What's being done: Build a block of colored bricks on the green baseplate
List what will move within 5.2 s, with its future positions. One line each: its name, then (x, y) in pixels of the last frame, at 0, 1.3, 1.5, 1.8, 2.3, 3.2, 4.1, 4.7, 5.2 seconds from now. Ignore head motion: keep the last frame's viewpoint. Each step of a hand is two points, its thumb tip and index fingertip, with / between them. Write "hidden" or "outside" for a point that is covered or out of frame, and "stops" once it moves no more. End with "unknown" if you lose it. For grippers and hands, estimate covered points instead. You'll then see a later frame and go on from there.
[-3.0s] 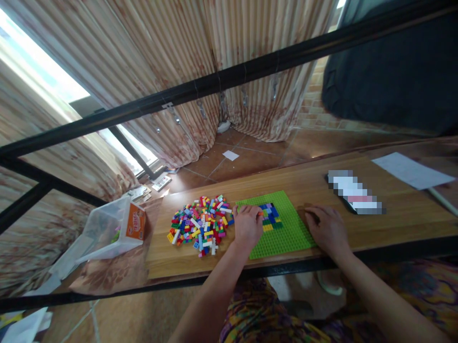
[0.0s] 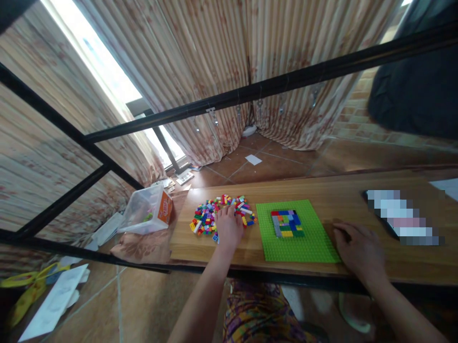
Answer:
small blue square brick: hidden hidden hidden hidden hidden (242, 240) (250, 231) stops
left hand: (237, 216)/(236, 206) (217, 218)/(223, 212) (211, 224)/(217, 219) (209, 230)/(212, 225) (214, 243)/(216, 237) (242, 241)/(245, 237) (239, 200)/(245, 196) (238, 203)/(242, 199) (241, 215)/(237, 212)

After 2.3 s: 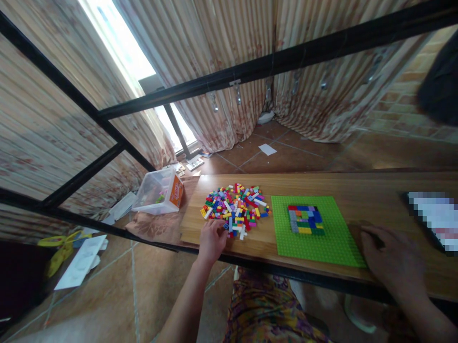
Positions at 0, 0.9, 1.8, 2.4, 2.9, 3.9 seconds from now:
small blue square brick: hidden (254, 231) (262, 223) stops
left hand: (224, 231)/(226, 225) (254, 232)/(257, 228) (252, 190)/(259, 186) (251, 193)/(256, 189) (255, 205)/(252, 202) (247, 208)/(251, 207)

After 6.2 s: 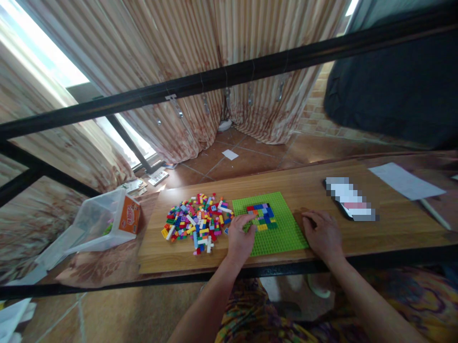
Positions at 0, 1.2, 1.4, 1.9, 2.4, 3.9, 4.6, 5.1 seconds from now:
left hand: (252, 227)/(256, 218) (262, 226)/(259, 215) (260, 227)/(259, 218) (259, 224)/(258, 219) (258, 222)/(258, 218) stops

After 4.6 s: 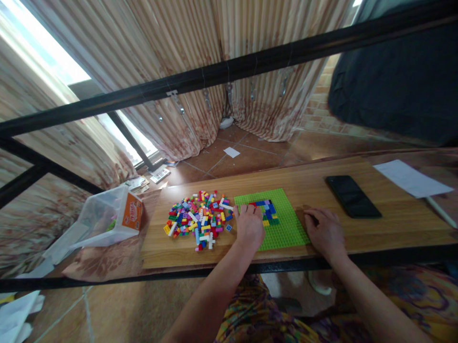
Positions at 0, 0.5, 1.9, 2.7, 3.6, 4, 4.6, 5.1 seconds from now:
left hand: (260, 218)/(261, 217) (260, 216)/(261, 216) (261, 217)/(262, 215) (263, 218)/(262, 215) (258, 226)/(258, 211) (264, 229)/(260, 213) (260, 225)/(259, 212) (246, 237)/(247, 220)

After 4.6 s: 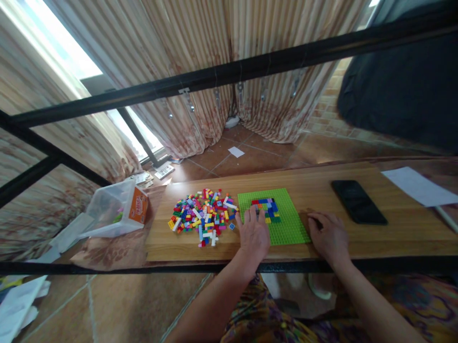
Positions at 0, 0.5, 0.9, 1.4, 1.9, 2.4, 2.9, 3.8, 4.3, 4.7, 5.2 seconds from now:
left hand: (263, 225)/(263, 212) (249, 235)/(251, 219) (258, 232)/(261, 217) (263, 229)/(261, 211) (264, 228)/(260, 209) (263, 226)/(259, 210) (262, 224)/(259, 209) (261, 229)/(260, 212) (261, 228)/(260, 213) (260, 230)/(258, 215) (258, 228)/(259, 218)
right hand: (311, 219)/(308, 217) (311, 219)/(307, 217) (303, 214)/(301, 211) (264, 204)/(274, 194) (264, 205)/(274, 195) (264, 206)/(273, 195) (264, 205)/(271, 195) (265, 207)/(270, 196) (265, 209)/(270, 197) (264, 212)/(263, 200) (262, 213)/(258, 209)

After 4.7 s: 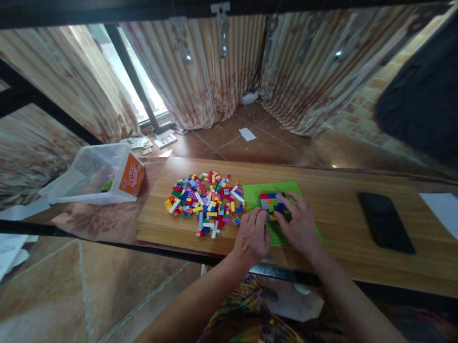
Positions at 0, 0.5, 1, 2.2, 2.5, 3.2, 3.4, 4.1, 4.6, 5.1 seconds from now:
small lime green brick: hidden hidden (287, 212) (289, 213) (289, 212) (277, 213) (284, 211) (280, 208) (281, 209) (293, 213)
right hand: (276, 211)/(276, 197) (272, 212)/(268, 206) (281, 214)/(281, 208) (289, 219)/(290, 212) (291, 217)/(290, 209) (278, 217)/(274, 210) (284, 214)/(281, 208) (282, 211)/(276, 208) (281, 212)/(279, 203) (290, 216)/(293, 210)

